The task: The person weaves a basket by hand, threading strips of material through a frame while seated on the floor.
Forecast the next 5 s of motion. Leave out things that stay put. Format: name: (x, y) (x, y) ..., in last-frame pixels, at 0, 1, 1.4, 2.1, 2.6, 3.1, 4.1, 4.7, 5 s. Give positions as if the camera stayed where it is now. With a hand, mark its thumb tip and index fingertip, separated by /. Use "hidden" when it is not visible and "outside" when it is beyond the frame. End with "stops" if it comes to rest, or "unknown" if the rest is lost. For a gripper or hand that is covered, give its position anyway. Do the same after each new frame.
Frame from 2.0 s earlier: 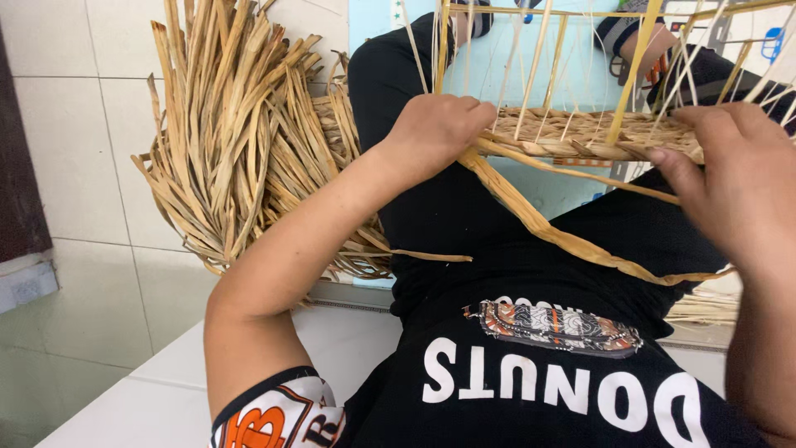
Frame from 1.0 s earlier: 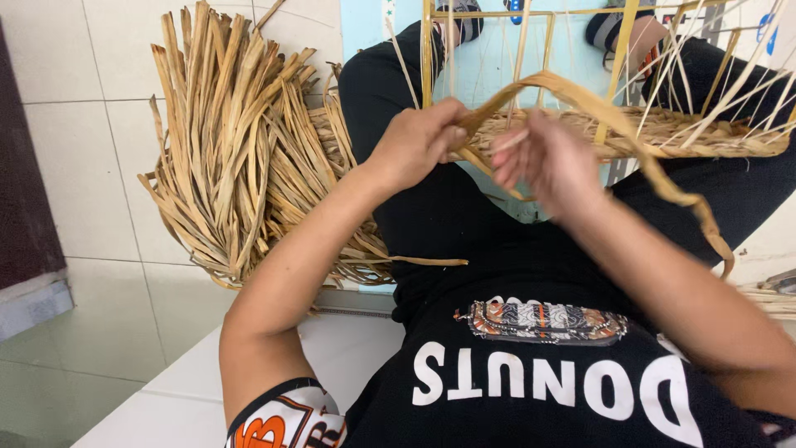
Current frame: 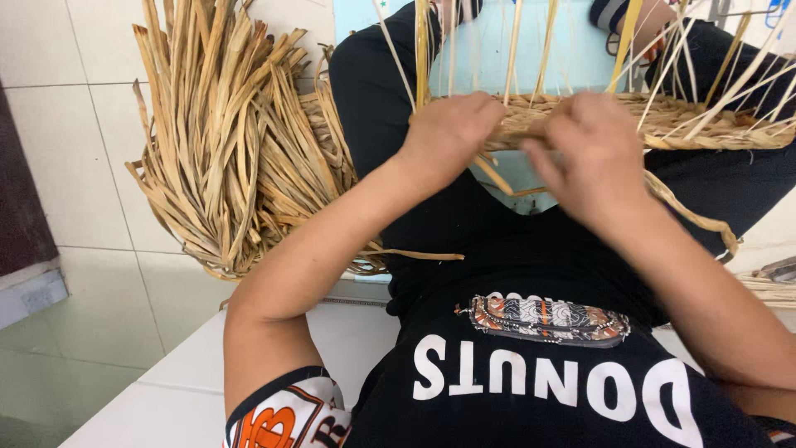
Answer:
woven basket with yellow frame and upright spokes: (597, 100) (589, 101) (581, 97) (553, 93) (548, 99) (553, 94) (553, 94) (579, 95) (579, 104)
thick twisted dried fiber strip: (672, 202) (504, 220) (543, 177) (524, 182) (567, 225) (569, 213) stops
thin dried fiber strip: (504, 187) (532, 144) (544, 126) (525, 139) (560, 143) (563, 132) hidden hidden hidden
long flat dried fiber strip: hidden hidden hidden hidden hidden (318, 148) (573, 149) (689, 173) (679, 179)
left hand: (491, 118)/(493, 112) (481, 122)/(486, 115) (489, 130)/(488, 127) (488, 122)/(488, 122) (492, 111)/(490, 112) (339, 176)/(337, 188) (421, 140)/(422, 132) (490, 125)/(492, 98) (480, 161)/(480, 152)
right hand: (525, 148)/(539, 141) (492, 203)/(500, 170) (562, 129)/(575, 103) (558, 149)/(560, 146) (529, 202)/(528, 192) (537, 204)/(533, 187) (579, 193)/(580, 158) (545, 149)/(553, 146) (494, 154)/(500, 133)

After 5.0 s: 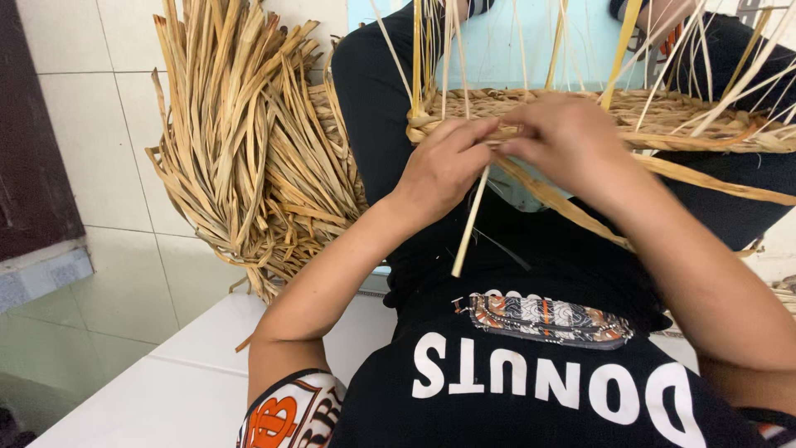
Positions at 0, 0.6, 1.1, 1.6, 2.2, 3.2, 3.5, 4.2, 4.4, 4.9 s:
woven basket with yellow frame and upright spokes: (599, 97) (607, 95) (611, 98) (607, 92) (604, 101) (602, 89) (595, 89) (585, 83) stops
thick twisted dried fiber strip: (578, 215) (546, 172) (676, 155) (686, 179) (737, 214) (663, 159) (684, 138) (566, 149) (583, 146) (666, 130)
long flat dried fiber strip: (703, 180) (715, 176) (703, 199) (677, 241) (579, 228) (721, 188) (700, 185) (716, 190) (721, 192) (735, 196)
left hand: (492, 155)/(492, 146) (508, 110)/(512, 103) (513, 127)/(509, 118) (526, 118)/(529, 103) (526, 116)/(519, 100) (535, 135)/(532, 127) (530, 120)/(532, 112) (531, 114)/(519, 117) (544, 109)/(542, 102) (549, 119)/(543, 116)
right hand: (507, 148)/(514, 126) (539, 177)/(556, 158) (532, 141)/(529, 125) (566, 162)/(546, 155) (588, 150)/(604, 152) (548, 121)/(547, 101) (611, 113)/(571, 140) (577, 136)/(591, 133) (600, 150)/(611, 145) (571, 144)/(575, 137)

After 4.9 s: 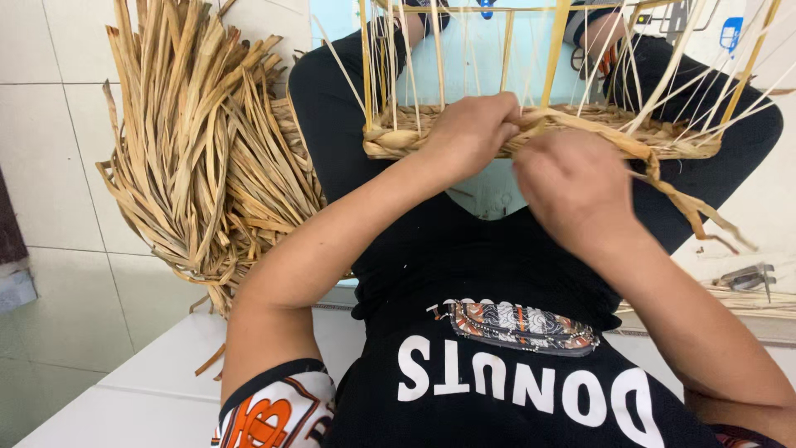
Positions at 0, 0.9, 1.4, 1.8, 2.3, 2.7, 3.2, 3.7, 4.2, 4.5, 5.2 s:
long flat dried fiber strip: (678, 199) (601, 233) (588, 228) (624, 196) (676, 151) (658, 125) (686, 66) (595, 163) (686, 163) (662, 181) (606, 224)
left hand: (513, 130)/(508, 127) (511, 135)/(508, 135) (521, 121)/(520, 114) (521, 129)/(520, 117) (537, 132)/(522, 133) (535, 124)/(533, 117) (532, 128)/(529, 134) (533, 125)/(524, 118) (560, 122)/(559, 121) (561, 150)/(564, 140) (538, 153)/(543, 140)
right hand: (534, 153)/(537, 146) (621, 141)/(624, 104) (554, 159)/(565, 153) (558, 161)/(560, 151) (547, 173)/(556, 154) (548, 102)/(558, 93) (558, 70)/(565, 83) (608, 181)/(620, 180) (769, 186)/(718, 169) (658, 175)/(668, 167) (590, 141)/(563, 97)

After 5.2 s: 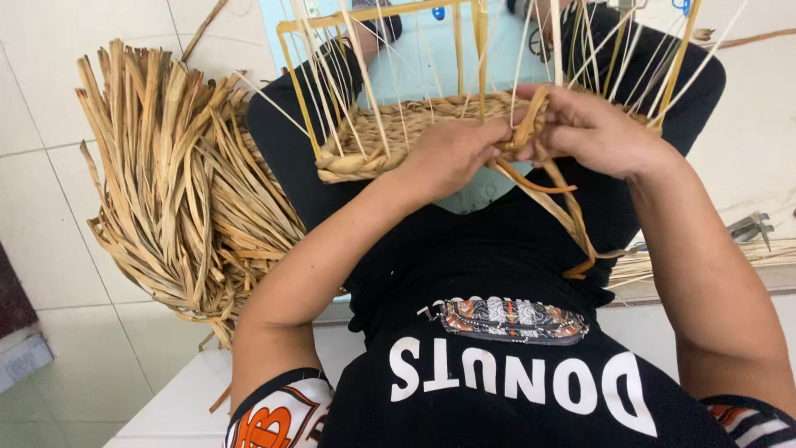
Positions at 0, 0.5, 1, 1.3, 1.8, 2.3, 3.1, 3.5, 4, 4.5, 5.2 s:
long flat dried fiber strip: (572, 218) (566, 226) (566, 228) (571, 225) (571, 167) (639, 169) (590, 156) (596, 165) (602, 175) (608, 186) (612, 196)
left hand: (500, 157)/(501, 145) (517, 143)/(520, 133) (524, 143)/(512, 150) (536, 133)/(533, 121) (547, 157)/(554, 144) (530, 159)/(546, 146) (535, 147)/(545, 136) (541, 133)/(533, 137) (556, 137)/(560, 131) (557, 155)/(551, 147) (558, 153)/(564, 149)
right hand: (547, 140)/(517, 101) (656, 240)/(610, 196) (578, 171)/(592, 169) (616, 184)/(631, 172) (595, 151)/(593, 132) (561, 136)/(572, 122) (629, 156)/(657, 137) (559, 170)/(573, 167) (575, 193)/(593, 179) (598, 126)/(582, 112) (641, 155)/(663, 129)

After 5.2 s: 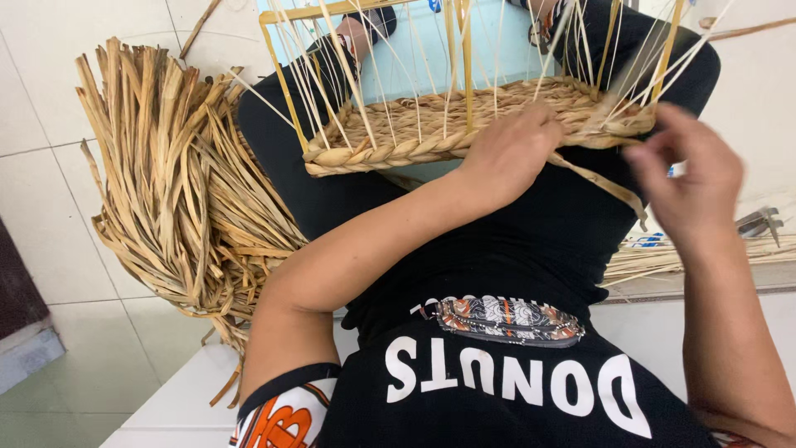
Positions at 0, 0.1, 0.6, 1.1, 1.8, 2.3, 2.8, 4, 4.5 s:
long flat dried fiber strip: (603, 183) (577, 164) (571, 157) (554, 160) (665, 143) (588, 214) (613, 132) hidden hidden
left hand: (546, 140)/(552, 136) (550, 135)/(553, 129) (569, 127)/(573, 114) (565, 125)/(560, 124) (562, 139)/(569, 130) (576, 122)/(579, 108) (571, 127)/(572, 120) (268, 205)/(261, 204) (263, 195)/(249, 196)
right hand: (632, 139)/(654, 111) (601, 149)/(614, 138) (597, 160)/(612, 151) (562, 164)/(564, 161) (574, 124)/(582, 122) (582, 160)/(586, 154) (634, 132)/(644, 118) (652, 139)/(663, 135) (592, 172)/(610, 162)

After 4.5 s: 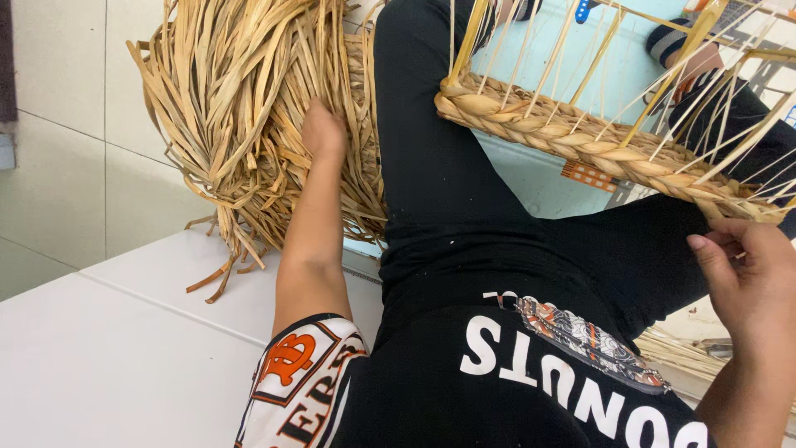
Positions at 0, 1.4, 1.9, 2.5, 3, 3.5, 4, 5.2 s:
woven basket with yellow frame and upright spokes: (626, 115) (626, 115) (624, 118) (633, 119) (618, 120) (615, 115) (611, 113) (606, 118)
wide golden dried fiber strip: hidden (794, 258) (762, 215) (780, 217) (747, 215) (734, 214) (757, 232) outside
left hand: (338, 114)/(323, 108) (675, 193)/(674, 190) (729, 197)/(738, 189) (759, 170)/(795, 154) (751, 188)/(746, 180) (742, 186)/(737, 178) (744, 191)/(727, 189) (760, 194)/(750, 188)
right hand: (695, 241)/(717, 240) outside (772, 228)/(781, 234) (757, 232)/(782, 228) outside outside/(786, 227) (791, 215)/outside outside

